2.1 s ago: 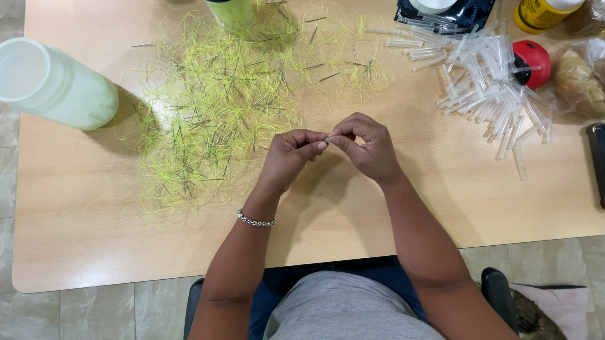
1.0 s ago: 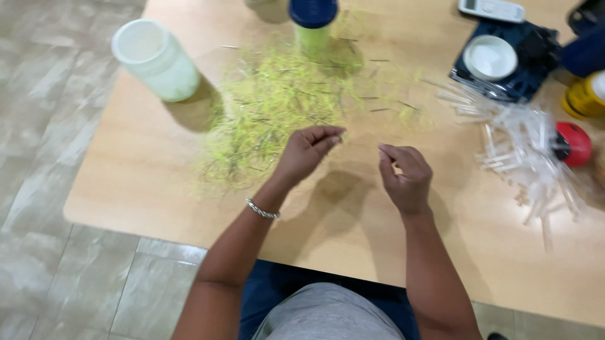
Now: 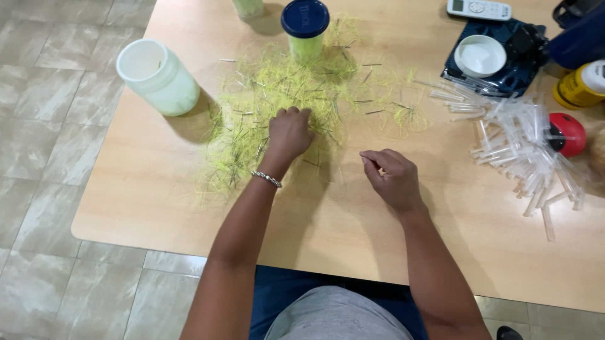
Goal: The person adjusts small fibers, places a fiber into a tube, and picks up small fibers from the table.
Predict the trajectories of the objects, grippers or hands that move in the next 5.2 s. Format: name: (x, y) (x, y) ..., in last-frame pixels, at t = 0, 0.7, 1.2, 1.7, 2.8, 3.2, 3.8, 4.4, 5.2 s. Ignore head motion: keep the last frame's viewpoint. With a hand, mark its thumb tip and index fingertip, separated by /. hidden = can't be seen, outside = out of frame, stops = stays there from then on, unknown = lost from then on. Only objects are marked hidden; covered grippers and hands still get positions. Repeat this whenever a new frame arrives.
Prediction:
yellow-green fiber with metal needle: hidden (361, 150) (361, 144) hidden (503, 209) (480, 195) (483, 184) (512, 181) (457, 194)
left hand: (310, 135)/(308, 116) (358, 156)/(363, 142) (342, 152)/(351, 145) (300, 119)/(306, 116) (440, 185)/(447, 184) (465, 202)/(470, 156) (413, 148)/(419, 153) (361, 104)/(372, 109) (430, 162)/(437, 163)
right hand: (365, 159)/(363, 155) (356, 162)/(369, 144) (382, 151)/(382, 143) (536, 150)/(539, 153) (519, 202)/(515, 201) (485, 197)/(485, 194) (501, 192)/(499, 189) (525, 195)/(529, 184) (484, 218)/(480, 206)

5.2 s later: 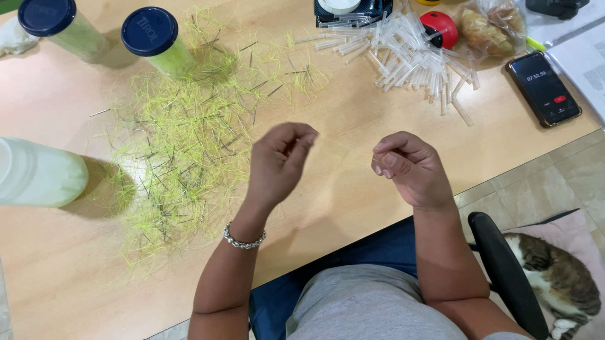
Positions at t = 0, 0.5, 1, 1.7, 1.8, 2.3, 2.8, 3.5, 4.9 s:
yellow-green fiber with metal needle: (350, 151) (450, 206) (405, 183) (353, 156) (352, 159) (334, 165) (296, 163) (274, 132) (326, 169)
left hand: (311, 135)/(318, 133) (233, 107)/(242, 105) (266, 131)/(253, 111) (353, 174)/(357, 169) (359, 177)/(361, 164) (331, 173)/(337, 158) (283, 163)/(285, 147) (264, 143)/(275, 132) (323, 188)/(328, 171)
right hand: (384, 158)/(376, 150) (425, 150)/(422, 141) (415, 142)/(416, 131) (360, 154)/(354, 147) (362, 152)/(357, 145) (339, 152)/(333, 141) (307, 168)/(303, 165) (346, 151)/(341, 150) (325, 160)/(320, 160)

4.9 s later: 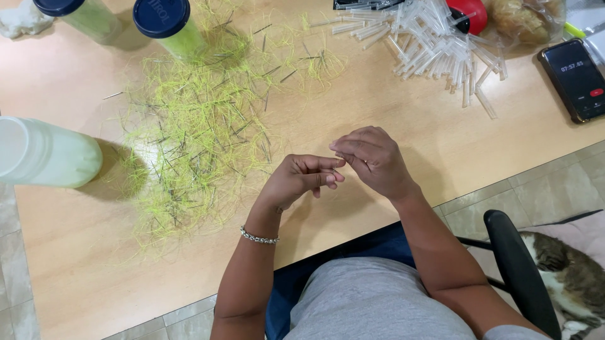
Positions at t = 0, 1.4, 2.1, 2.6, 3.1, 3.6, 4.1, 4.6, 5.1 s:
yellow-green fiber with metal needle: (338, 161) (296, 130) (332, 154) (335, 160) (321, 151) (328, 137) (308, 125) (334, 152) (336, 156)
left hand: (335, 180)/(340, 163) (302, 143)/(298, 125) (330, 168)/(331, 152) (334, 178)/(338, 162) (323, 163)/(324, 143) (325, 147)/(332, 140) (312, 138)/(311, 125) (334, 166)/(338, 149) (338, 175)/(341, 151)
right hand: (337, 152)/(333, 151) (567, 128)/(560, 97) (345, 146)/(336, 144) (340, 152)/(339, 153) (337, 155)/(336, 155) (354, 160)/(349, 164) (574, 159)/(577, 160) (350, 144)/(342, 139) (340, 153)/(336, 152)

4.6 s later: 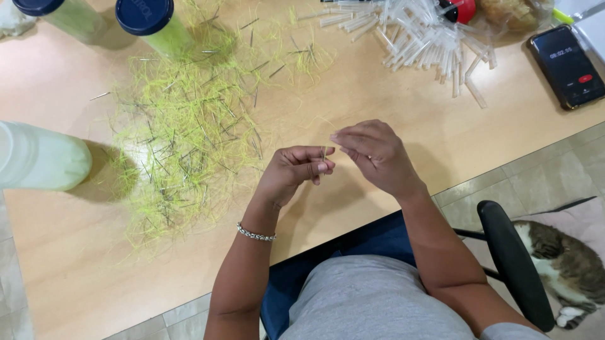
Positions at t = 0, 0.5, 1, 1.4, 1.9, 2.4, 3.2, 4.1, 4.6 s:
yellow-green fiber with metal needle: (325, 154) (327, 157) (310, 141) (315, 143) (306, 135) (333, 159) (334, 162) (315, 145) (330, 143)
left hand: (326, 167)/(329, 151) (330, 176)/(333, 152) (319, 156)/(311, 131) (320, 157)/(316, 136) (310, 148)/(309, 131) (332, 174)/(336, 159) (333, 178)/(338, 160) (321, 160)/(318, 137) (324, 153)/(334, 146)
right hand: (340, 145)/(333, 141) (331, 154)/(327, 154) (334, 160)/(328, 170) (336, 167)/(327, 173) (463, 144)/(461, 159) (346, 154)/(337, 152) (350, 161)/(344, 157) (332, 162)/(330, 160) (347, 153)/(343, 158)

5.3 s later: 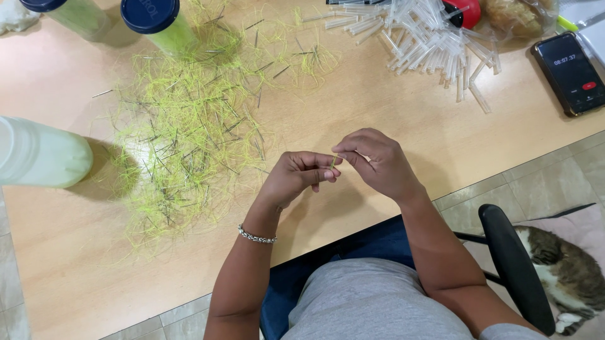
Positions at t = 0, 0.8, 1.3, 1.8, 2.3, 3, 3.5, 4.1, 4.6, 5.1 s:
yellow-green fiber with metal needle: (334, 163) (331, 158) (327, 159) (331, 158) (324, 153) (328, 155) (330, 157) (312, 166) (304, 161) (324, 104)
left hand: (333, 176)/(337, 161) (329, 166)/(329, 159) (323, 159)/(322, 149) (329, 167)/(328, 157) (324, 159)/(321, 149) (324, 160)/(321, 157) (329, 166)/(324, 154) (323, 173)/(314, 155) (305, 168)/(293, 147) (291, 141)/(277, 133)
right hand: (339, 149)/(336, 151) (343, 160)/(338, 156) (339, 157)/(334, 151) (333, 160)/(332, 151) (329, 159)/(330, 146) (325, 161)/(328, 156) (323, 164)/(327, 162) (318, 179)/(311, 167) (305, 165)/(307, 161) (322, 107)/(324, 108)

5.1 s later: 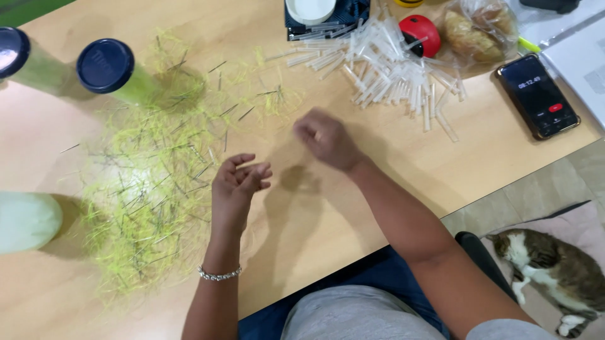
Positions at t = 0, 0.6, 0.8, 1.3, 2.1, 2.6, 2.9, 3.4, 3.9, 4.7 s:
yellow-green fiber with metal needle: (296, 127) (358, 74) (347, 75) (276, 139) (260, 174) (257, 179) (257, 181) (256, 178) stops
clear plastic tube: hidden hidden hidden (253, 169) (251, 178) stops
left hand: (264, 167)/(252, 157) (324, 79)/(324, 76) (312, 96)/(313, 85) (248, 177)/(258, 165) (249, 182)/(254, 181) (251, 183)/(253, 192) (252, 183)/(253, 194) (253, 182)/(254, 191) (250, 181)/(252, 187) (248, 181)/(249, 174)
right hand: (293, 129)/(296, 130) (359, 78)/(356, 80) (354, 79)/(352, 82) (280, 137)/(280, 138) (265, 171)/(265, 172) (263, 174)/(263, 176) (260, 176)/(260, 179) (258, 171)/(257, 174) (258, 174)/(256, 175) (267, 169)/(265, 166)

